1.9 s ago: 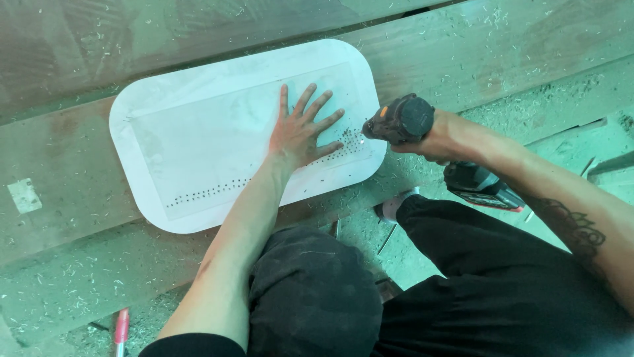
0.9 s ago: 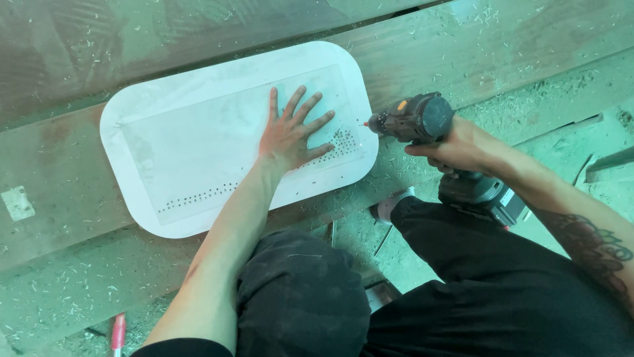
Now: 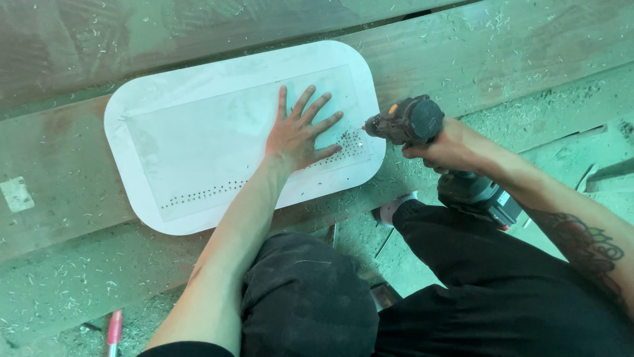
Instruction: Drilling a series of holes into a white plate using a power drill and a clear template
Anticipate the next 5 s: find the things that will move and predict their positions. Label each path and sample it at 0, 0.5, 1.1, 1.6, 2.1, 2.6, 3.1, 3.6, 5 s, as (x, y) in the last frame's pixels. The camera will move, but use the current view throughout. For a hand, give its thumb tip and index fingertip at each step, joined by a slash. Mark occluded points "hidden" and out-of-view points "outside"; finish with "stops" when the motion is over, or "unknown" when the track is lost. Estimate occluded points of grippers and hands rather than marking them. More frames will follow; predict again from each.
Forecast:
right hand: (402, 145)/(411, 150) (400, 150)/(411, 155) (394, 154)/(409, 155) (395, 156)/(405, 151) (396, 161)/(405, 147) (390, 149)/(402, 148) (381, 143)/(398, 146) (385, 144)/(401, 147) (399, 148)/(387, 126)

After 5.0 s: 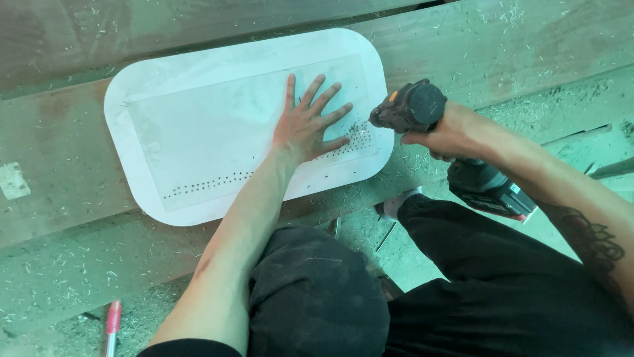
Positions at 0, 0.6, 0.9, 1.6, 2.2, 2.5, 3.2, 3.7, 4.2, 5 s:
right hand: (409, 141)/(396, 119) (393, 137)/(411, 144) (399, 138)/(419, 148) (403, 139)/(419, 152) (391, 142)/(409, 141) (388, 134)/(403, 138) (390, 139)/(406, 144) (394, 139)/(411, 140) (386, 143)/(405, 142) (388, 133)/(406, 139)

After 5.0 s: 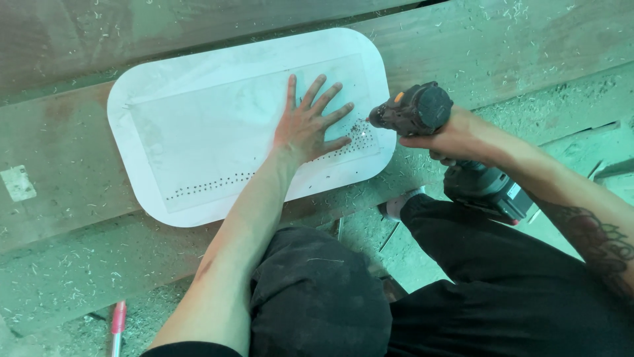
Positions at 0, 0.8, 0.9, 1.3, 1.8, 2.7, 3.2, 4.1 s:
dark gray cordless drill: (422, 114) (422, 115) (421, 114) (419, 117) (413, 112) (410, 118) (412, 116) (425, 119)
right hand: (390, 131)/(409, 137) (405, 134)/(419, 145) (401, 132)/(416, 143) (401, 136)/(414, 145) (393, 130)/(405, 137) (390, 144)/(402, 134) (385, 148)/(397, 130) (405, 138)/(418, 146)

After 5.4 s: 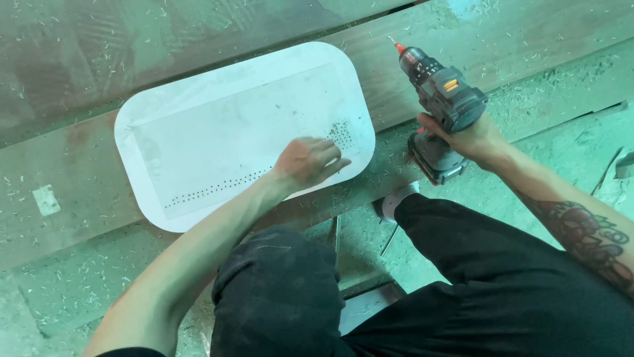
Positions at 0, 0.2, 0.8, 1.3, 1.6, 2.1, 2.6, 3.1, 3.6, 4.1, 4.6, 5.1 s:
dark gray cordless drill: (448, 101) (441, 101) (424, 94) (425, 96) (435, 96) (414, 110) (412, 116) (407, 116) (403, 118) (393, 113) stops
left hand: (348, 167)/(339, 153) (330, 134)/(321, 112) (338, 159)/(344, 128) (344, 131)/(342, 106) (336, 126)/(341, 107) (353, 144)/(350, 112) stops
right hand: (417, 121)/(425, 110) (416, 119)/(419, 112) (392, 112)/(406, 131) (395, 111)/(407, 119) (427, 132)/(424, 102) (391, 137)/(407, 120) (387, 144)/(405, 130) (387, 142)/(398, 128) (384, 149)/(399, 132) (370, 139)/(390, 128) (369, 136)/(390, 137) (371, 133)/(394, 143)

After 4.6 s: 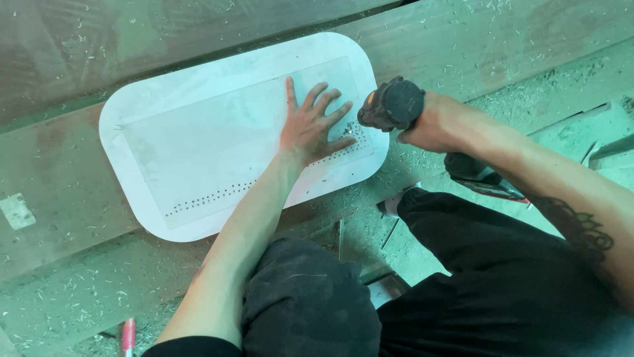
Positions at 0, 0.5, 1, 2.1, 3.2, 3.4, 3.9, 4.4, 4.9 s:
dark gray cordless drill: (398, 109) (401, 107) (403, 109) (411, 110) (411, 109) (407, 111) (406, 108) (405, 108) (403, 113)
right hand: (377, 135)/(397, 134) (379, 132)/(403, 141) (400, 139)/(389, 116) (381, 140)/(402, 135) (390, 133)/(402, 134) (382, 142)/(400, 132) (381, 137)/(403, 121) (380, 134)/(402, 125) (363, 145)/(384, 116)

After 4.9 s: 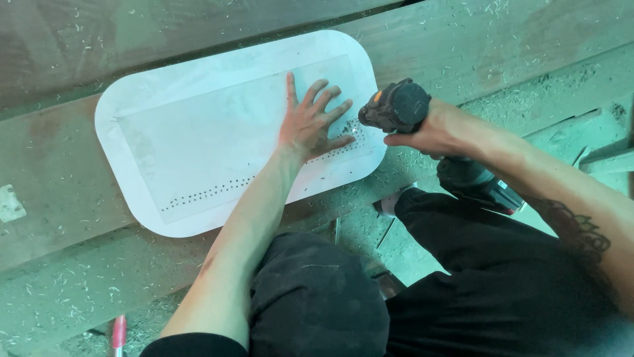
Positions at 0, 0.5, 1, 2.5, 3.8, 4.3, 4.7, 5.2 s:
dark gray cordless drill: (403, 111) (407, 106) (435, 97) (416, 106) (402, 103) stops
left hand: (352, 137)/(350, 104) (353, 138)/(351, 105) (348, 142)/(352, 123) (348, 134)/(345, 103) stops
right hand: (363, 142)/(384, 114) (380, 134)/(400, 132) (421, 120)/(433, 128) (396, 130)/(414, 140) (381, 136)/(401, 135) (384, 138)/(404, 135) (384, 136)/(403, 131) (376, 124)/(395, 128)

